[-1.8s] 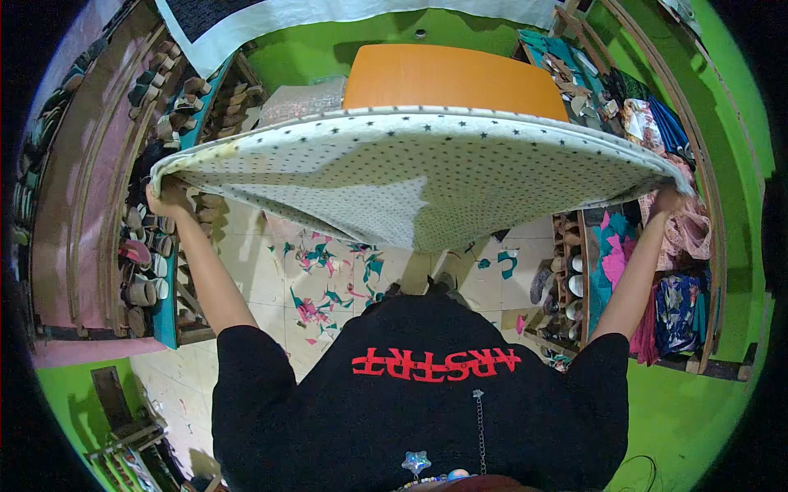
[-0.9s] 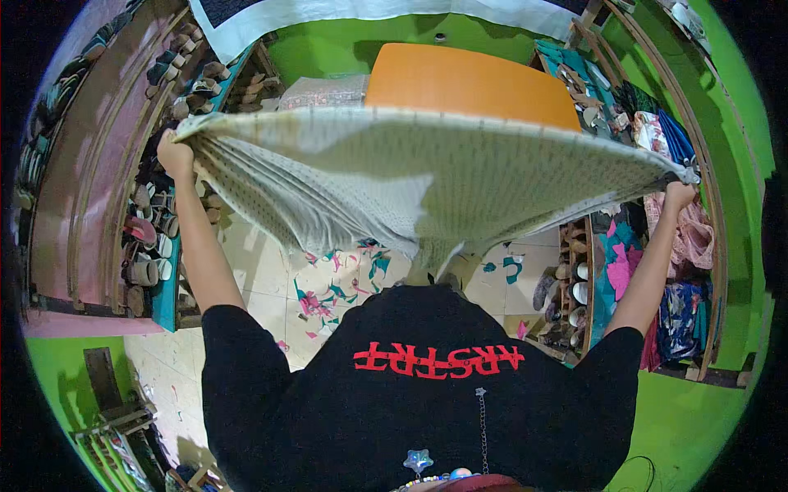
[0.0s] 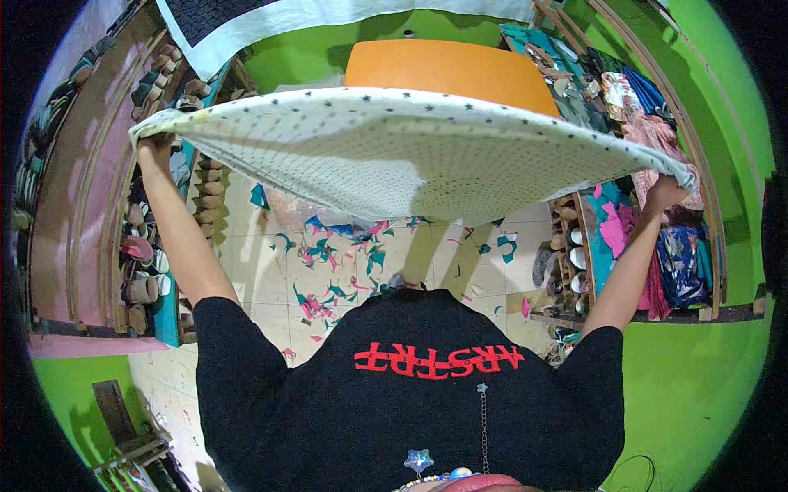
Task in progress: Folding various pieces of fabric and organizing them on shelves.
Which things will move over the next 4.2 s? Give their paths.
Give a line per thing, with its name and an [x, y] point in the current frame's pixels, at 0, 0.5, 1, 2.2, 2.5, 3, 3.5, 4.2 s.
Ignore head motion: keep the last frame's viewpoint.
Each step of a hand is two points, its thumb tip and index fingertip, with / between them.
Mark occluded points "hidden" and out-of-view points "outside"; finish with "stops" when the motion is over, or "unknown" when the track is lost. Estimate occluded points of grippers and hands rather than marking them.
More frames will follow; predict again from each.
white star-patterned fabric: [412, 154] [455, 349] [492, 281] [527, 249] [533, 251] [509, 218] [488, 184] [447, 129]
left hand: [150, 118]/[161, 111] [212, 296]/[230, 273] [507, 181]/[530, 167] [541, 251]/[546, 235] [493, 340]/[490, 319] [402, 271]/[404, 237] [368, 176]/[367, 154] [356, 144]/[367, 121]
right hand: [672, 164]/[679, 161] [670, 270]/[681, 277] [537, 215]/[552, 158] [584, 150]/[562, 147] [617, 145]/[601, 144] [596, 125]/[589, 123] [585, 150]/[581, 120] [556, 67]/[568, 65]

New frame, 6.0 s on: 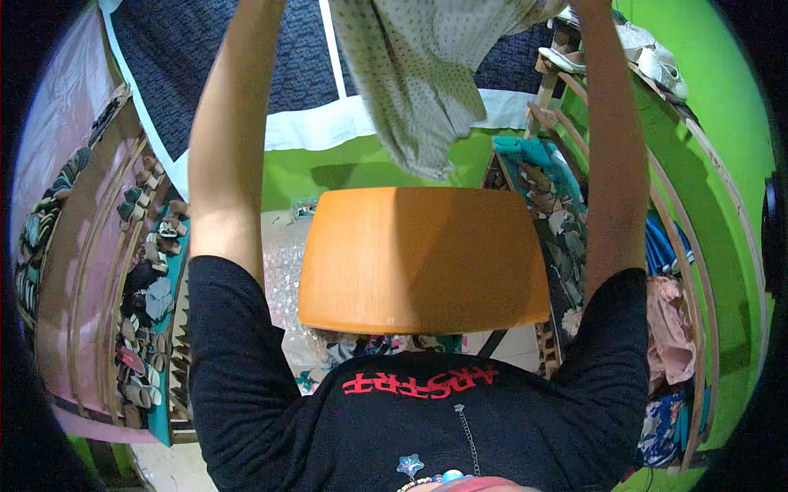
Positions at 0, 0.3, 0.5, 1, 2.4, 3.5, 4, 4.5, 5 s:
white star-patterned fabric: [419, 68] [431, 157] [413, 261] [400, 299] [398, 347] [410, 218] [409, 234] [401, 246] [400, 268]
left hand: outside [306, 172]/[306, 160] [323, 299]/[316, 293] [311, 359]/[309, 353] [299, 423]/[302, 410] [368, 208]/[347, 198] [353, 274]/[330, 276] [336, 296]/[328, 283] [323, 332]/[325, 323]
right hand: outside [520, 157]/[532, 151] [505, 274]/[512, 267] [491, 361]/[494, 346] [511, 428]/[517, 405] [464, 196]/[485, 184] [448, 259]/[483, 252] [454, 286]/[468, 283] [481, 326]/[500, 333]

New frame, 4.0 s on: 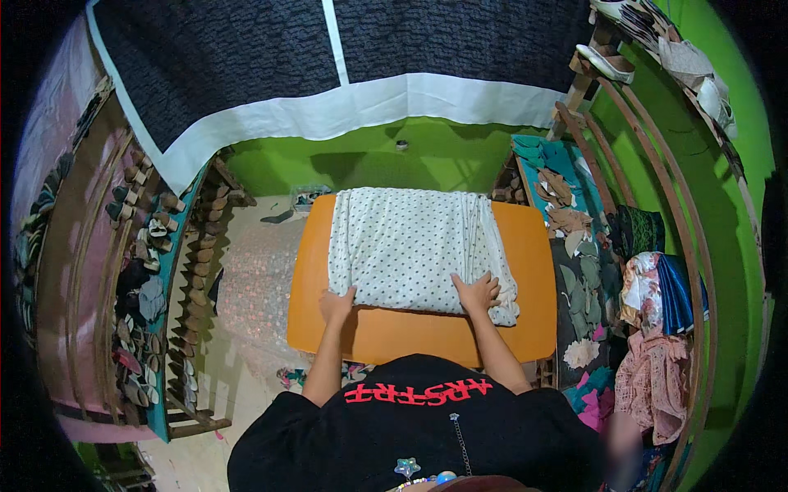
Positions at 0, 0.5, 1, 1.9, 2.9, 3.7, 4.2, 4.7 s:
white star-patterned fabric: [416, 250] [406, 266] [402, 289] [396, 295] [363, 366] [443, 228] [430, 241] [430, 240]
left hand: [351, 289]/[327, 288] [331, 313]/[324, 298] [317, 349]/[319, 339] [331, 351]/[339, 355] [175, 324]/[213, 298] [348, 182]/[358, 182] [353, 261]/[350, 264] [338, 254]/[329, 258]
right hand: [457, 282]/[495, 275] [460, 314]/[475, 310] [483, 357]/[501, 363] [449, 363]/[459, 363] [611, 347]/[601, 304] [525, 201]/[527, 201] [500, 261]/[532, 263] [488, 258]/[493, 251]

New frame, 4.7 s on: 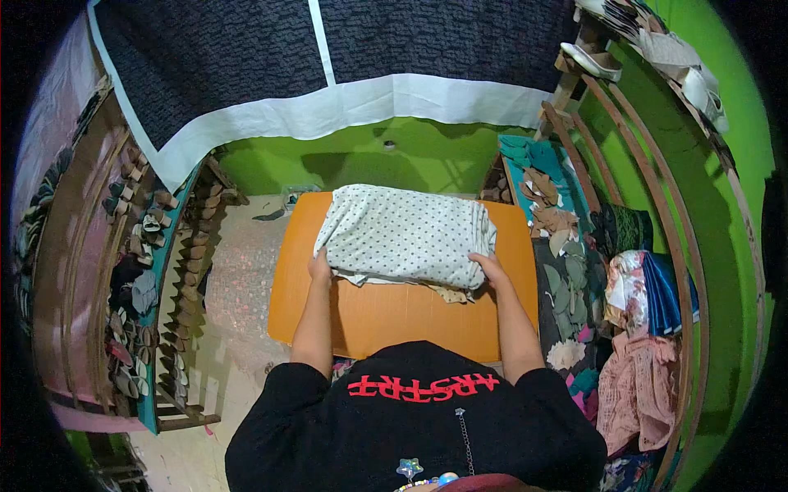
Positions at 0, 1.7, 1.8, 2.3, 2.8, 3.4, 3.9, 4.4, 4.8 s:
white star-patterned fabric: [409, 239] [445, 247] [446, 247] [433, 264] [437, 262] [493, 217] [617, 194] [626, 211] [639, 226]
left hand: [319, 252]/[311, 256] [429, 278]/[427, 248] [429, 281]/[427, 249] [405, 294]/[398, 248] [403, 258]/[401, 254] [429, 200]/[450, 197] [571, 153]/[572, 165] [610, 197]/[601, 201] [617, 226]/[611, 219]
right hand: [466, 256]/[473, 251] [457, 248]/[481, 230] [457, 251]/[479, 232] [444, 278]/[472, 272] [455, 260]/[490, 276] [519, 214]/[504, 215] [636, 209]/[630, 207] [645, 232]/[635, 229] [656, 250]/[653, 258]

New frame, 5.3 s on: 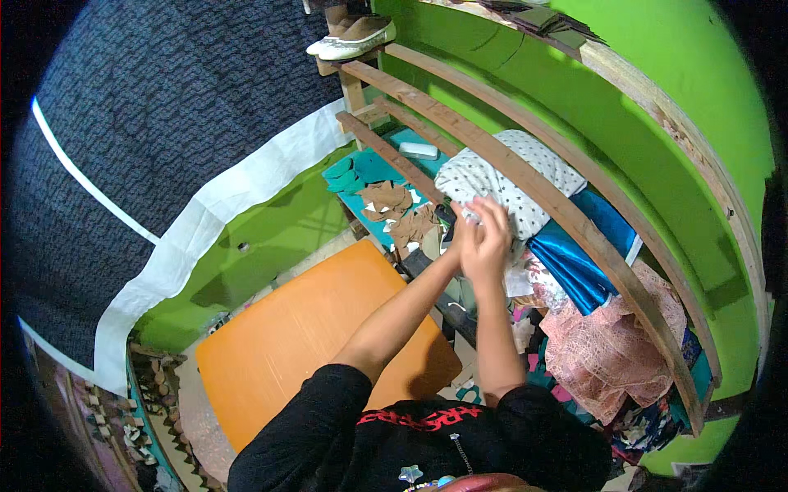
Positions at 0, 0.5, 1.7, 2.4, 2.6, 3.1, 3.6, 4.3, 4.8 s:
white star-patterned fabric: [502, 187] [483, 185] [481, 198] [476, 204] stops
sheer peach sequined fabric: [195, 416] [195, 416] [195, 416] [195, 416] [195, 416] [195, 416] [195, 416] [184, 463] outside
left hand: [490, 216]/[465, 193] [472, 216]/[450, 193] [479, 237]/[454, 233] [308, 367]/[313, 365] [306, 410]/[293, 399] [282, 467]/[262, 461] [289, 464]/[284, 459] [269, 454]/[251, 451] [186, 480]/[183, 476]
right hand: [465, 224]/[469, 205] [487, 172]/[526, 161] [486, 236]/[534, 199] [373, 333]/[386, 298] [334, 415]/[329, 383] [279, 460]/[263, 438] [253, 457]/[243, 444] [254, 456]/[246, 445] [252, 450]/[244, 440]

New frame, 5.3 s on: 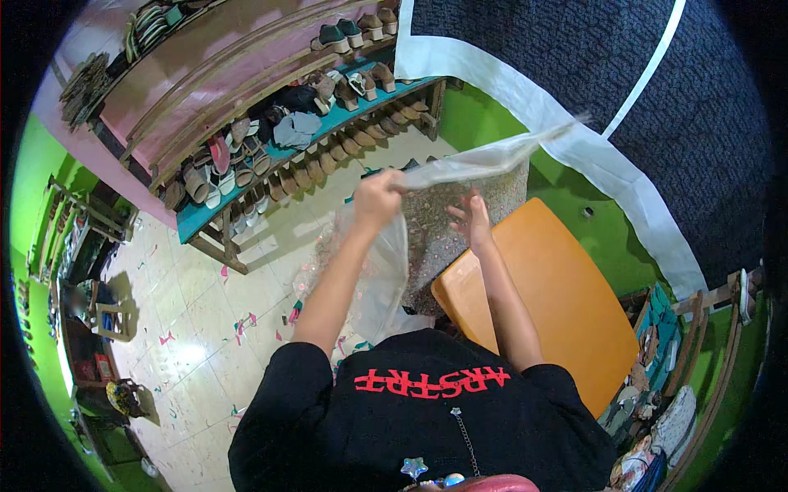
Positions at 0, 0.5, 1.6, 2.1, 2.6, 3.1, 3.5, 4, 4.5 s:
sheer peach sequined fabric: [419, 221] [442, 217] [539, 324] [531, 376] [514, 367] [536, 337] [560, 302] [588, 248] [644, 238]
left hand: [397, 191]/[400, 179] [439, 231]/[433, 210] [500, 352]/[499, 345] [480, 424]/[474, 412] [451, 434]/[448, 417] [487, 338]/[484, 322] [535, 268]/[532, 254] [543, 221]/[539, 200] [635, 168]/[630, 161]
right hand: [472, 197]/[465, 195] [519, 172]/[512, 168] [552, 389]/[558, 382] [564, 403]/[581, 401] [540, 361]/[564, 342] [503, 369]/[518, 341] [564, 342]/[567, 332] [647, 270]/[647, 265] [679, 286]/[686, 274]

